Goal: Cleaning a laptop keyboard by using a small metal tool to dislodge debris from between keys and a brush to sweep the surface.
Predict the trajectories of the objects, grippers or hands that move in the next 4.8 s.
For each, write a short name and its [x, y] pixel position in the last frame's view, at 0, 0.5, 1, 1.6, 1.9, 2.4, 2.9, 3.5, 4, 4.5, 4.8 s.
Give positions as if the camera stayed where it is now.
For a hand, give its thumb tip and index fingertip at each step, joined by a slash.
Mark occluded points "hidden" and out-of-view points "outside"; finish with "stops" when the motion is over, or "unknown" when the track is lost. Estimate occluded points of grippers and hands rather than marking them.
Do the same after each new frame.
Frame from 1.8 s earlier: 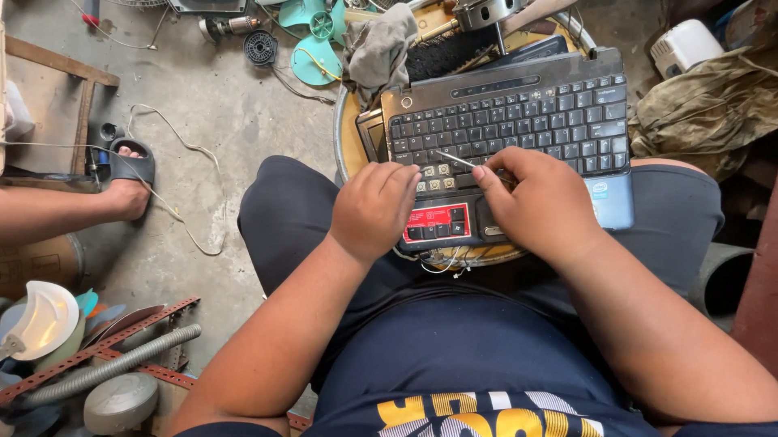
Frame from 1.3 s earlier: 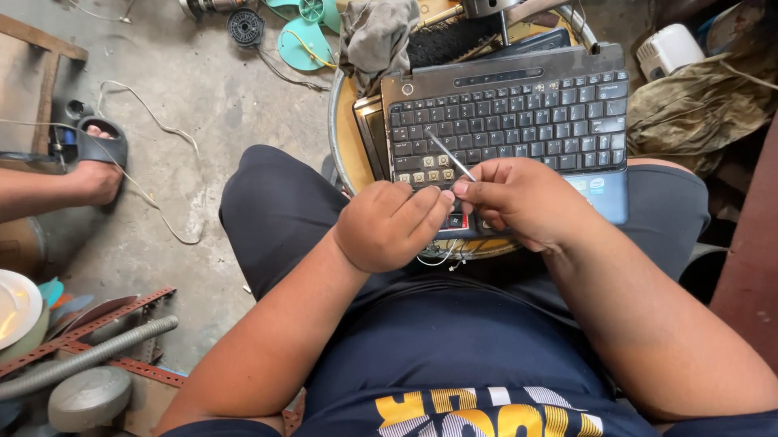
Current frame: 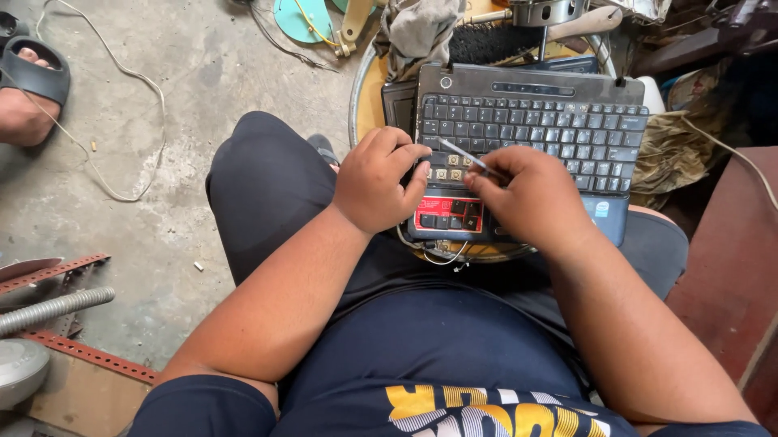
thin metal screwdriver: [467, 155] [485, 168] [468, 173] [465, 174] [462, 176] [466, 169] [468, 170] [469, 167] [454, 170] [452, 166] [456, 170]
left hand: [423, 160]/[428, 152] [425, 157]/[430, 151] [430, 155]/[435, 152] [430, 163]/[427, 163] [427, 159]/[434, 154] [429, 154]/[439, 144] [432, 149]/[441, 145] [419, 144]/[433, 143] [429, 145]/[434, 149] stops
right hand: [479, 184]/[478, 180] [506, 180]/[511, 168] [487, 180]/[490, 175] [483, 184]/[489, 179] [482, 189]/[487, 184] [483, 183]/[490, 180] [484, 181]/[490, 176] [489, 177]/[493, 173] [477, 182]/[483, 173] [471, 178]/[479, 172] [469, 179]/[479, 173]

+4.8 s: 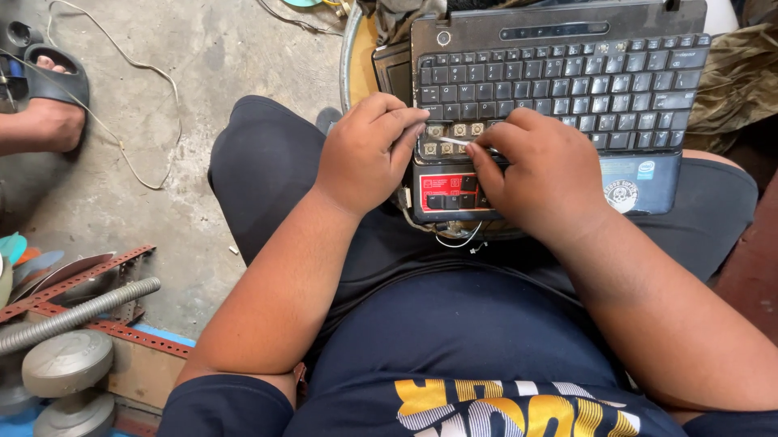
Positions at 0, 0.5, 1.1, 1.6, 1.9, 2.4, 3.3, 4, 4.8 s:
thin metal screwdriver: [461, 142] [461, 148] [484, 147] [477, 146] [471, 149] [438, 129] [436, 131] [434, 137] [429, 133]
left hand: [419, 120]/[423, 117] [418, 126]/[424, 122] [423, 152]/[418, 145] [420, 152]/[417, 150] [416, 157]/[417, 145] [395, 128]/[397, 128] [419, 133]/[406, 103] [425, 129]/[407, 107] [418, 129]/[407, 104]
right hand: [476, 151]/[487, 142] [483, 154]/[489, 149] [511, 154]/[523, 153] [499, 154]/[510, 153] [496, 156]/[508, 157] [465, 144]/[457, 124] [463, 145]/[458, 130] [459, 146]/[455, 134] [458, 142]/[455, 124]

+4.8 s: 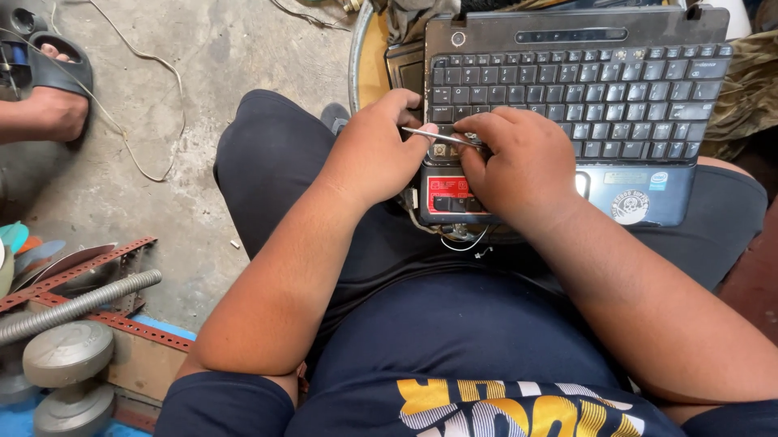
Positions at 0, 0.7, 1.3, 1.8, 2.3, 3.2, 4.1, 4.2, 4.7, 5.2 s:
thin metal screwdriver: [438, 136] [442, 141] [441, 145] [440, 147] [433, 155] [447, 135] [446, 131] [445, 131] [440, 138] [483, 115]
left hand: [427, 132]/[416, 106] [433, 133]/[416, 116] [444, 132]/[422, 114] [427, 129]/[428, 111] [432, 150]/[431, 104] [435, 148]/[425, 113] [433, 145]/[424, 110] [431, 144]/[424, 113] [441, 134]/[422, 112] [436, 142]/[419, 114]
right hand: [466, 146]/[464, 128] [464, 148]/[465, 131] [464, 145]/[465, 139] [468, 146]/[463, 129] [461, 147]/[456, 134] [472, 149]/[470, 138] [469, 143]/[470, 129] [467, 143]/[468, 134] [468, 151]/[469, 145] [506, 139]/[502, 120]

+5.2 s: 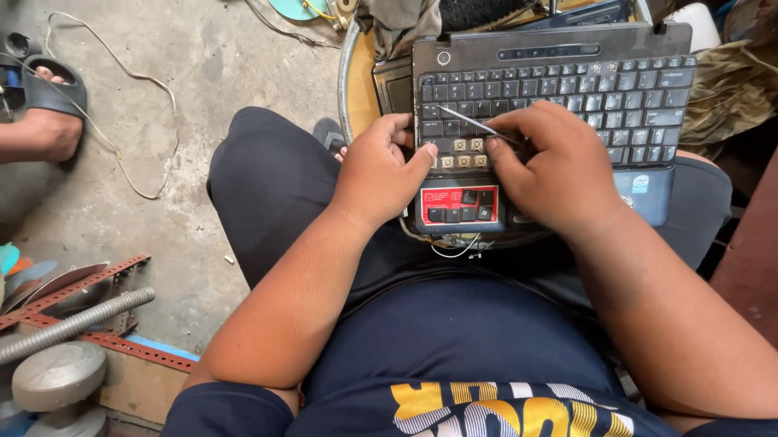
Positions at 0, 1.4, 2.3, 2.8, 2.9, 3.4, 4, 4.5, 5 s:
thin metal screwdriver: [473, 123] [492, 142] [502, 151] [497, 149] [498, 150] [496, 151] [498, 153] [498, 149] [498, 144]
left hand: [428, 150]/[411, 123] [439, 158]/[405, 120] [448, 146]/[452, 133] [458, 137]/[462, 120] [459, 137]/[461, 122] [462, 133]/[463, 128] [462, 146]/[455, 145] [469, 136]/[464, 134] [475, 136]/[473, 128]
right hand: [497, 145]/[492, 127] [520, 151]/[523, 146] [528, 159]/[534, 158] [519, 160]/[527, 157] stops

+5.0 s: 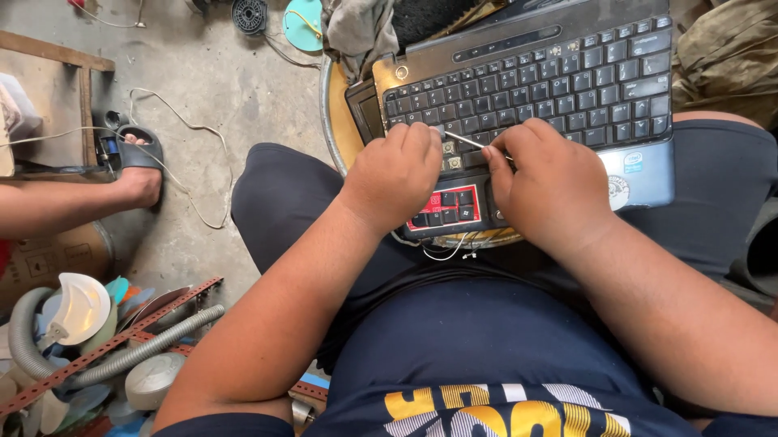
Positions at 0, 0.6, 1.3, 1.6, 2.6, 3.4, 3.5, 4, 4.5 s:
thin metal screwdriver: [469, 141] [473, 143] [463, 141] [462, 140] [472, 141] [482, 149] [482, 149] [476, 156] [478, 154]
square black keycap: hidden hidden hidden [431, 133] hidden hidden hidden [427, 191] [432, 188]
left hand: [431, 140]/[430, 132] [429, 140]/[429, 130] [432, 138]/[426, 139] [432, 139]/[427, 130] [412, 130]/[412, 120] [417, 205]/[421, 177] [417, 207]/[424, 185] [416, 199]/[417, 181] [420, 198]/[421, 185]
right hand: [494, 153]/[504, 150] [501, 154]/[512, 155] [490, 151]/[502, 157] [487, 153]/[499, 150] [498, 155]/[507, 150] [510, 163]/[515, 155] stops

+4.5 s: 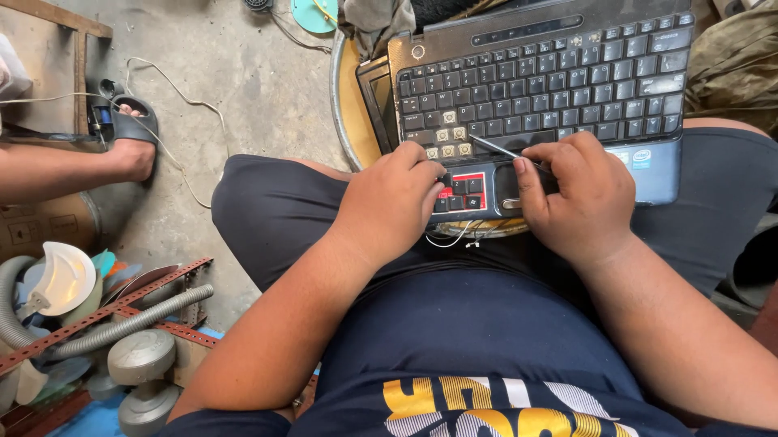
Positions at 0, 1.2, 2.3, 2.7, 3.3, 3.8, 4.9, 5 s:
thin metal screwdriver: [497, 147] [500, 150] [471, 143] [464, 135] [462, 147] [458, 147] [461, 142] [460, 138]
square black keycap: [445, 180] [435, 200] stops
left hand: [435, 189]/[437, 176] [528, 381]/[587, 399] [414, 147]/[416, 129] [409, 137]/[414, 129] [408, 137]/[410, 129] [409, 142]/[410, 136] [420, 143]/[420, 129] [418, 141]/[421, 127]
right hand: [525, 159]/[533, 153] [524, 161]/[532, 154] [492, 150]/[500, 141] [488, 143]/[492, 139] [488, 157]/[492, 153] [484, 154]/[494, 149] stops

